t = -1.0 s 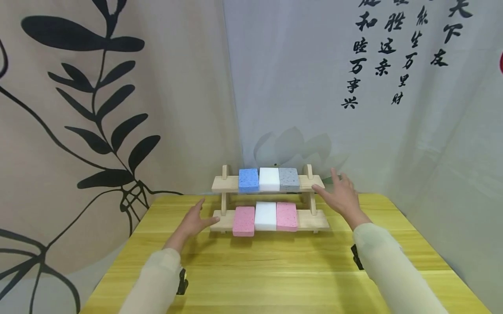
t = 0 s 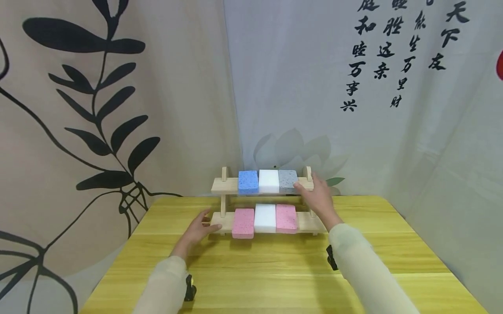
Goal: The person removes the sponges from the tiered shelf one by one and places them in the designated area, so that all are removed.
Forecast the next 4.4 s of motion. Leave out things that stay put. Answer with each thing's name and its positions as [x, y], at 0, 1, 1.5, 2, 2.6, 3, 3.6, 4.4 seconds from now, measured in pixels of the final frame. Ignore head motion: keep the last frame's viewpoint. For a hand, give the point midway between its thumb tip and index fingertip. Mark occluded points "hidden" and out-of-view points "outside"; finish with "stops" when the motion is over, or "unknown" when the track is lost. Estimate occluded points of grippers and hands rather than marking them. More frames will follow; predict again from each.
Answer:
gray sponge: [288, 180] [288, 180] [288, 179] [288, 179] [288, 179] [290, 180] [304, 179] [332, 180]
right hand: [299, 177] [291, 182] [288, 183] [287, 182] [288, 183] [290, 184] [304, 183] [331, 186]

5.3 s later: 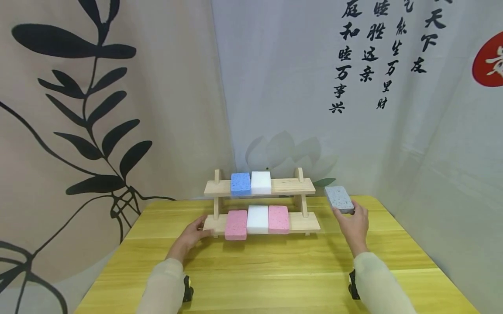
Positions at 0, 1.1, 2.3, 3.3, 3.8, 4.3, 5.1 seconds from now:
gray sponge: [340, 199] [335, 219] [331, 222] stops
right hand: [339, 204] [336, 224] [335, 219] [316, 187] [301, 183] [282, 182] [260, 181]

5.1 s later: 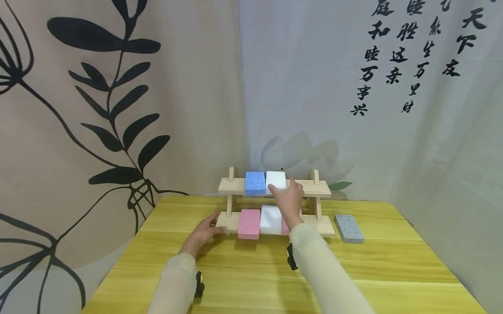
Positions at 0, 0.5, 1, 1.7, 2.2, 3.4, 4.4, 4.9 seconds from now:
white sponge: [276, 181] [275, 181] [276, 181] [279, 180] [291, 186] [358, 196] [379, 212] [381, 220]
right hand: [275, 181] [272, 183] [270, 185] [275, 185] [290, 190] [359, 202] [379, 217] [381, 224]

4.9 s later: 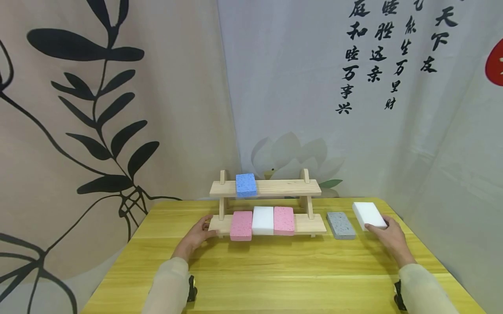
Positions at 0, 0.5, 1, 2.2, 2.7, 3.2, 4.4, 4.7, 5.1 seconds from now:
white sponge: [369, 215] [367, 220] [365, 223] stops
right hand: [370, 219] [367, 224] [365, 226] [367, 220] [361, 209] [344, 198] [313, 182] [305, 181] [291, 180]

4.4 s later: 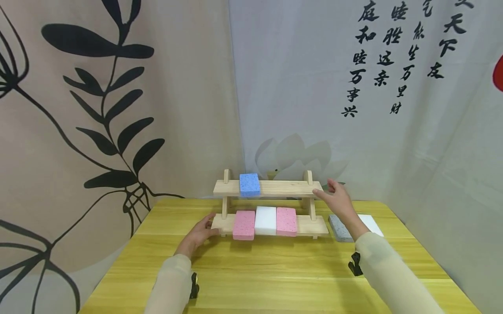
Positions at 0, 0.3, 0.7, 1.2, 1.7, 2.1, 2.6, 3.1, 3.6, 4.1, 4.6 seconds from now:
right hand: [317, 184] [309, 183] [296, 181] [280, 182] [264, 184] [255, 187] [250, 187] [248, 187] [245, 189] [248, 190] [253, 187]

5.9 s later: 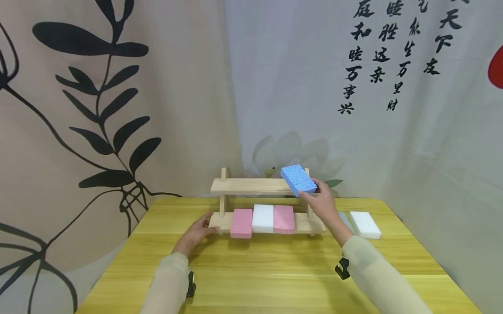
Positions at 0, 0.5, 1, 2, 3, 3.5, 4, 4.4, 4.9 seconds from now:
blue sponge: [299, 180] [329, 175] [354, 180] [384, 207] [391, 223] [388, 227] stops
right hand: [301, 186] [332, 181] [356, 186] [388, 212] [392, 227] unknown

